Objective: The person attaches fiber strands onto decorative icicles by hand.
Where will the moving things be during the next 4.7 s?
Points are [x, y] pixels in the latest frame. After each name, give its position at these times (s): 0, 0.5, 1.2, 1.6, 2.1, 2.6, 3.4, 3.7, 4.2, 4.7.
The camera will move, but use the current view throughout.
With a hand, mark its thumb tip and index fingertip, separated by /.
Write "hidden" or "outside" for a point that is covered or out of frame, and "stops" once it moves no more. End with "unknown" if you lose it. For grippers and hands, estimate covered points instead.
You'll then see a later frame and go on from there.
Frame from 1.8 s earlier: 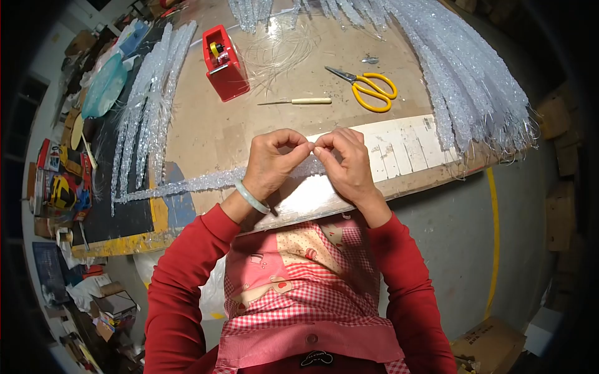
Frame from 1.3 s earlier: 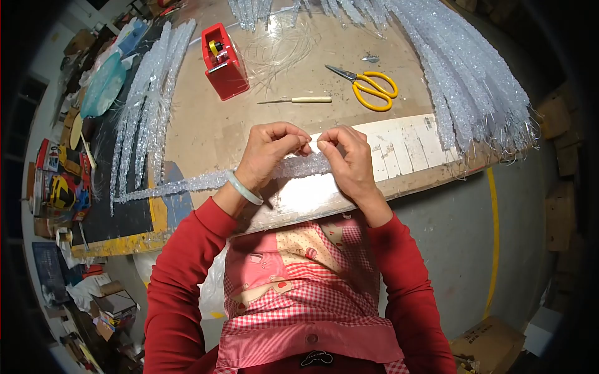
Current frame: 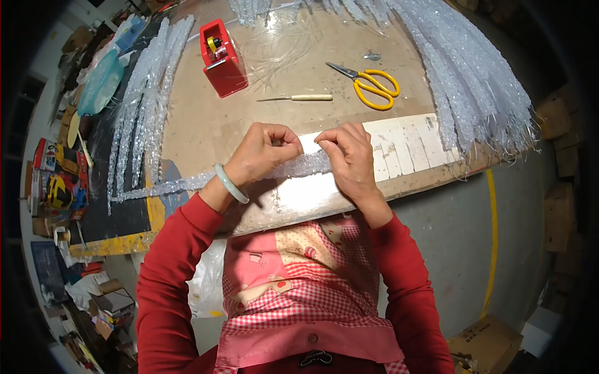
long clear glittery icicle: [210, 179] [194, 183] [223, 181] [223, 181] [234, 179] stops
left hand: [298, 151]/[297, 153] [300, 133]/[303, 147] [335, 153]/[344, 144] [344, 159]/[347, 155] [353, 176]/[356, 164] [351, 173]/[353, 169] [351, 176]/[352, 170] [350, 176]/[352, 171] [352, 177]/[350, 174] [350, 176]/[346, 172]
right hand: [324, 143]/[323, 142] [325, 143]/[324, 142] [343, 156]/[340, 152] [357, 159]/[354, 150] [368, 182]/[363, 168] [370, 178]/[370, 163] [365, 187]/[368, 172] [364, 186]/[368, 175] [371, 175]/[374, 175] [365, 184]/[366, 169]

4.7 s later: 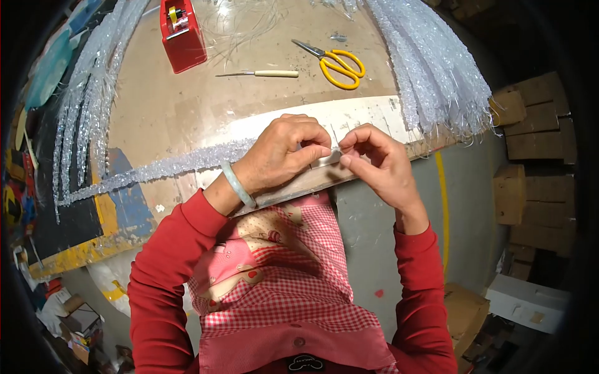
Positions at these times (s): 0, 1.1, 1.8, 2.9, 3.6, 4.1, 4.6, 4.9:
left hand: [327, 154]/[322, 149] [325, 152]/[319, 151] [321, 143]/[321, 143] [321, 138]/[325, 137] [318, 142]/[319, 142] [315, 138]/[321, 138] [315, 138]/[315, 138] [314, 138]/[313, 140]
right hand: [342, 161]/[344, 146] [330, 163]/[337, 152] [334, 149]/[338, 143] [336, 146]/[342, 139] [336, 146]/[339, 140] [334, 146]/[337, 140] [330, 143]/[332, 138] [330, 142]/[333, 138]

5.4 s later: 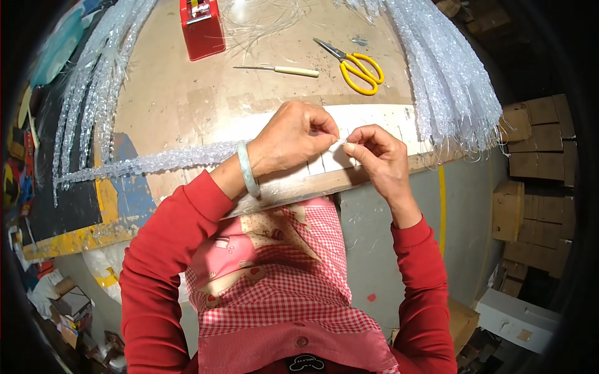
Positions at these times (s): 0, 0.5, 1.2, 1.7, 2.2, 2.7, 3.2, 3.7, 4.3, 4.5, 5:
left hand: [331, 140]/[331, 143] [327, 141]/[330, 140] [330, 142]/[325, 142] [329, 141]/[335, 142] [319, 135]/[329, 137] [328, 143]/[327, 141] [329, 140]/[328, 136] [325, 137]/[326, 137] [321, 135]/[321, 136] [324, 137]/[322, 138] [328, 132]/[325, 138]
right hand: [346, 147]/[349, 142] [338, 145]/[341, 139] [340, 143]/[345, 142] [343, 141]/[348, 138] [345, 145]/[349, 140] [345, 145]/[350, 140] [342, 146]/[346, 141] [339, 148]/[343, 143] [330, 146]/[333, 142] [333, 144]/[336, 140] [335, 143]/[337, 138]

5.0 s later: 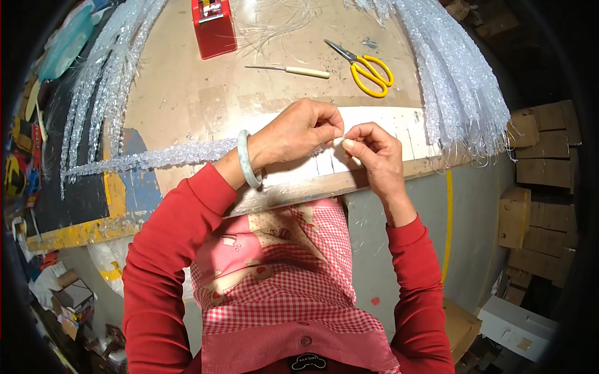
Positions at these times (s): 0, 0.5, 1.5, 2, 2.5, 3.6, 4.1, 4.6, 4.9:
long clear glittery icicle: [197, 151] [197, 151] [193, 152] [194, 153] [196, 152] [196, 150] [195, 152] [192, 153] [176, 155]
left hand: [338, 134]/[335, 139] [338, 138]/[333, 139] [334, 127]/[333, 132] [332, 123]/[330, 126] [329, 128]/[328, 129] [332, 133]/[329, 133] [330, 133]/[329, 129] [326, 134]/[323, 134] [330, 135]/[325, 137]
right hand: [345, 144]/[346, 139] [349, 139]/[345, 138] [343, 133]/[340, 122] [342, 130]/[340, 123] [338, 135]/[338, 128] [341, 139]/[343, 134] [340, 140]/[342, 135] [337, 136]/[337, 137] [337, 135]/[339, 135]

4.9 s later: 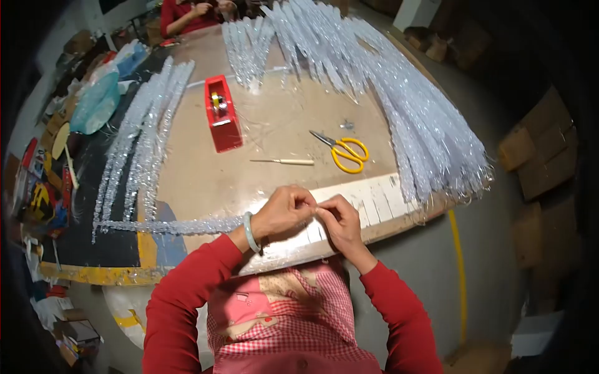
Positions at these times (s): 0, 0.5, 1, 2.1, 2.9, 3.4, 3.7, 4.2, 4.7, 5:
long clear glittery icicle: [202, 226] [191, 228] [190, 228] [189, 227] [207, 226] [207, 225] [202, 226] [210, 226] [201, 226] [199, 226]

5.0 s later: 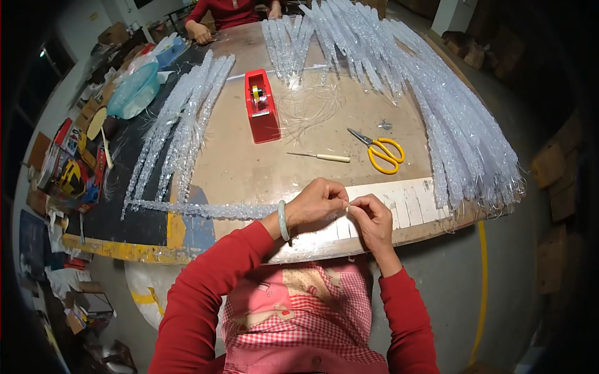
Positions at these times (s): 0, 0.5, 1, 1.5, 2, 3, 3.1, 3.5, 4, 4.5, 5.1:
right hand: [350, 209]/[352, 207] [349, 208]/[352, 207] [355, 205]/[357, 204] [353, 207]/[354, 205] [353, 208]/[354, 206] [355, 206]/[354, 205] [355, 207]/[354, 205] [354, 207]/[354, 205] [357, 204]/[357, 201] [352, 208]/[353, 195] [352, 207]/[351, 202]

